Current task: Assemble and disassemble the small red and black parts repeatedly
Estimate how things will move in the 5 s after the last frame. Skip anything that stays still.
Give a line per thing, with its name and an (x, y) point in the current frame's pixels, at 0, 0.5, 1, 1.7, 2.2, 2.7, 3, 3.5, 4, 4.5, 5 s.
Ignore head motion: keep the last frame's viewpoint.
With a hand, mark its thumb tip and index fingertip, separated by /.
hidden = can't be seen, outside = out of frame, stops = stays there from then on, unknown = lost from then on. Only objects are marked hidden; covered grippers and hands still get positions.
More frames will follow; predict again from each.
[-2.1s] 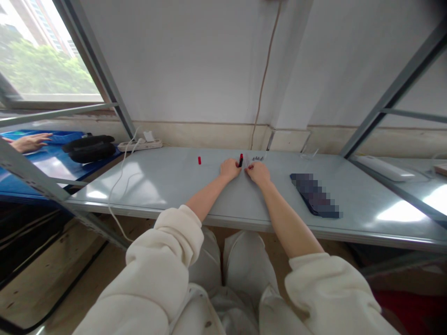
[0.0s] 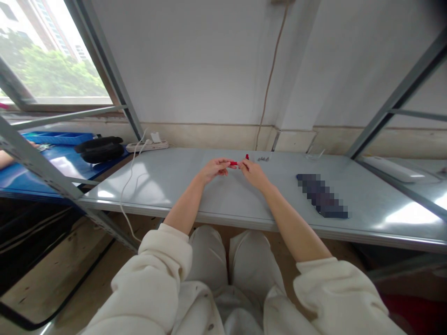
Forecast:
small red plastic part: (233, 164) (230, 162) (231, 162) (240, 170) (244, 169) (245, 167) (245, 168) (248, 165) (249, 160) (249, 159) (243, 158)
left hand: (232, 164)/(235, 163) (228, 159)/(231, 163) (233, 164)/(233, 163) (245, 175)/(243, 175) (247, 172)/(245, 173) (248, 171)/(248, 166) (245, 171)/(246, 169) (246, 163)/(246, 163) (249, 163)/(251, 156) (247, 158)/(245, 153) (248, 161)/(247, 160)
right hand: (238, 164)/(239, 170) (237, 165)/(235, 162) (237, 167)/(235, 165) (260, 175)/(260, 177) (253, 172)/(255, 174) (253, 174)/(255, 174) (255, 175)/(255, 174) (253, 176)/(252, 175) (249, 165)/(251, 167) (249, 162)/(250, 163) (248, 165)/(248, 162)

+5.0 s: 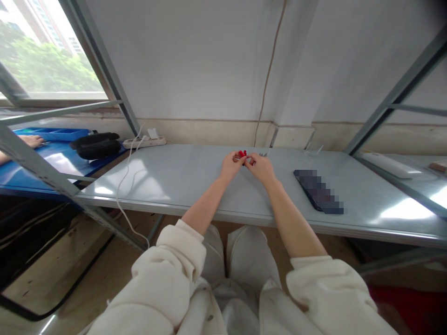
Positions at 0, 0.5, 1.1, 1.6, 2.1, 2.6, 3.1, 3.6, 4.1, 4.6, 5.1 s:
small red plastic part: (241, 154) (206, 154) (205, 158) stops
small black plastic part: (244, 162) (244, 162) (244, 162) (244, 162) (244, 162) (242, 163) (235, 163) (232, 165) (239, 160) stops
left hand: (246, 157)/(244, 156) (207, 158)/(207, 156) (205, 162)/(204, 162) (212, 155)/(202, 144) (245, 170)/(247, 155) (240, 167)/(242, 163) (235, 167)/(236, 162) (231, 167)/(234, 166) (236, 164)/(241, 161) (235, 160)/(239, 160) (236, 157)/(239, 157)
right hand: (246, 161)/(245, 158) (247, 160)/(245, 156) (250, 158)/(248, 154) (258, 163)/(258, 162) (250, 168)/(254, 168) (250, 168)/(254, 167) (250, 166)/(253, 166) (251, 166)/(252, 166) (249, 169)/(250, 168) stops

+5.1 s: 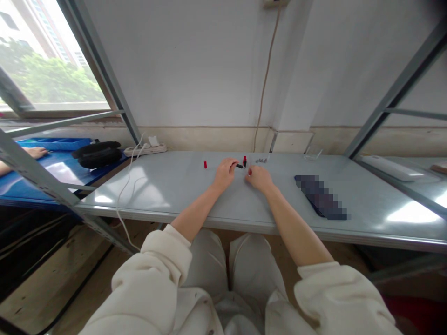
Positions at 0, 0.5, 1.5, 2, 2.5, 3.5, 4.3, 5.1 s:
small black plastic part: (240, 167) (242, 171) (242, 167) (242, 168) (221, 167) (210, 163) stops
left hand: (236, 163)/(239, 164) (241, 168)/(245, 166) (239, 169)/(245, 161) (223, 158)/(228, 153) (190, 161)/(192, 160) (193, 160)/(196, 160) (198, 158)/(202, 158) (243, 169)/(246, 163)
right hand: (249, 176)/(249, 175) (245, 175)/(245, 174) (244, 173)/(245, 172) (244, 174)/(244, 173) (221, 173)/(221, 173) (211, 169)/(211, 168) (228, 167)/(227, 169) (251, 175)/(248, 176)

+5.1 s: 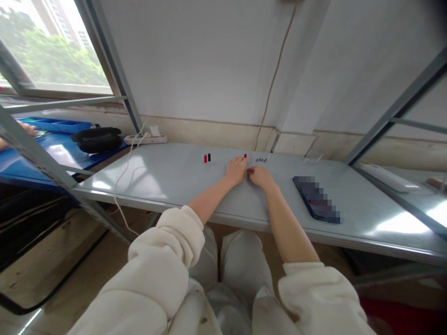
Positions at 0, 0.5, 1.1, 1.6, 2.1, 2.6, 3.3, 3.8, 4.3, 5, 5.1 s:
small black plastic part: hidden (239, 165) (234, 162) (235, 160) (234, 159) (235, 157) (239, 164) (233, 162) (238, 167) (229, 164) (225, 161)
left hand: (243, 167)/(247, 161) (239, 165)/(239, 164) (231, 162)/(229, 161) (232, 160)/(230, 160) (229, 159)/(229, 158) (231, 158)/(231, 158) (238, 164)/(234, 166) (232, 156)/(229, 161) (239, 163)/(236, 164) (197, 155)/(199, 156) (196, 156)/(198, 157)
right hand: (251, 173)/(247, 174) (247, 173)/(246, 171) (245, 173)/(244, 172) (247, 159)/(247, 159) (249, 155)/(250, 159) (248, 154)/(249, 159) (241, 159)/(245, 164) (235, 168)/(237, 167) (238, 171)/(238, 168) (227, 171)/(228, 171) (223, 168)/(224, 168)

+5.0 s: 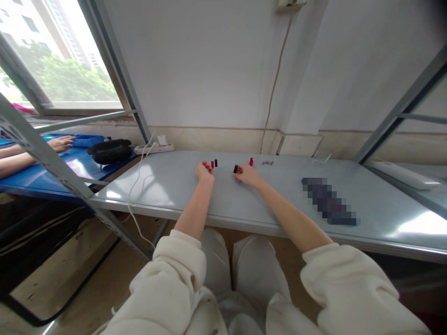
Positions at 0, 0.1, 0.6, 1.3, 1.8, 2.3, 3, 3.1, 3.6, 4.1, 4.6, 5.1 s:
small black plastic part: (236, 168) (232, 166) (221, 163) stops
small red plastic part: (251, 163) (251, 163) (251, 163) (251, 163) (251, 163) (251, 163) (239, 168) (238, 167) (239, 167) (239, 167) (240, 166) (237, 162)
left hand: (204, 162)/(206, 162) (203, 162)/(205, 163) (208, 164)/(209, 163) (208, 162)/(211, 162) (251, 173)/(252, 168) (250, 169)/(252, 163) (234, 168)/(234, 168) (233, 168)/(233, 167) (234, 167)/(234, 167) (235, 167)/(234, 168) (236, 166)/(234, 167) (233, 162)/(232, 164)
right hand: (234, 176)/(235, 175) (230, 173)/(231, 173) (221, 170)/(222, 169) (220, 170)/(222, 167) (256, 172)/(254, 172) (256, 175)/(256, 174) (249, 173)/(252, 169) (249, 173)/(252, 168) (249, 172)/(253, 168) (249, 172)/(246, 169) (250, 163)/(251, 163) (252, 161)/(253, 162)

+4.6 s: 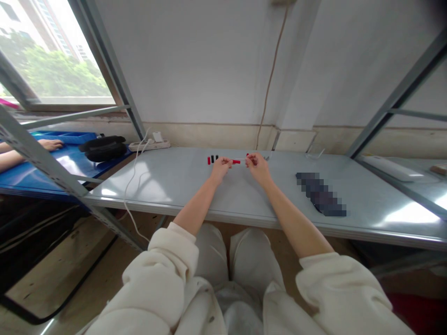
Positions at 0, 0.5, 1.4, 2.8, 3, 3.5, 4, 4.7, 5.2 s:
small red plastic part: (236, 162) (233, 158) (232, 157) (240, 158) (241, 156) (243, 156) (238, 162) (235, 161) (223, 160)
left hand: (232, 162)/(231, 163) (229, 158)/(228, 160) (229, 157)/(229, 159) (239, 160)/(238, 156) (240, 162)/(240, 154) (241, 165)/(241, 156) (236, 158)/(234, 159) (213, 153)/(214, 155) (209, 156)/(210, 157)
right hand: (246, 158)/(247, 159) (248, 156)/(249, 158) (247, 157)/(248, 158) (245, 160)/(246, 161) (246, 160)/(246, 159) (247, 159)/(247, 157) (241, 167)/(239, 164) (234, 167)/(234, 167) (224, 164)/(223, 163)

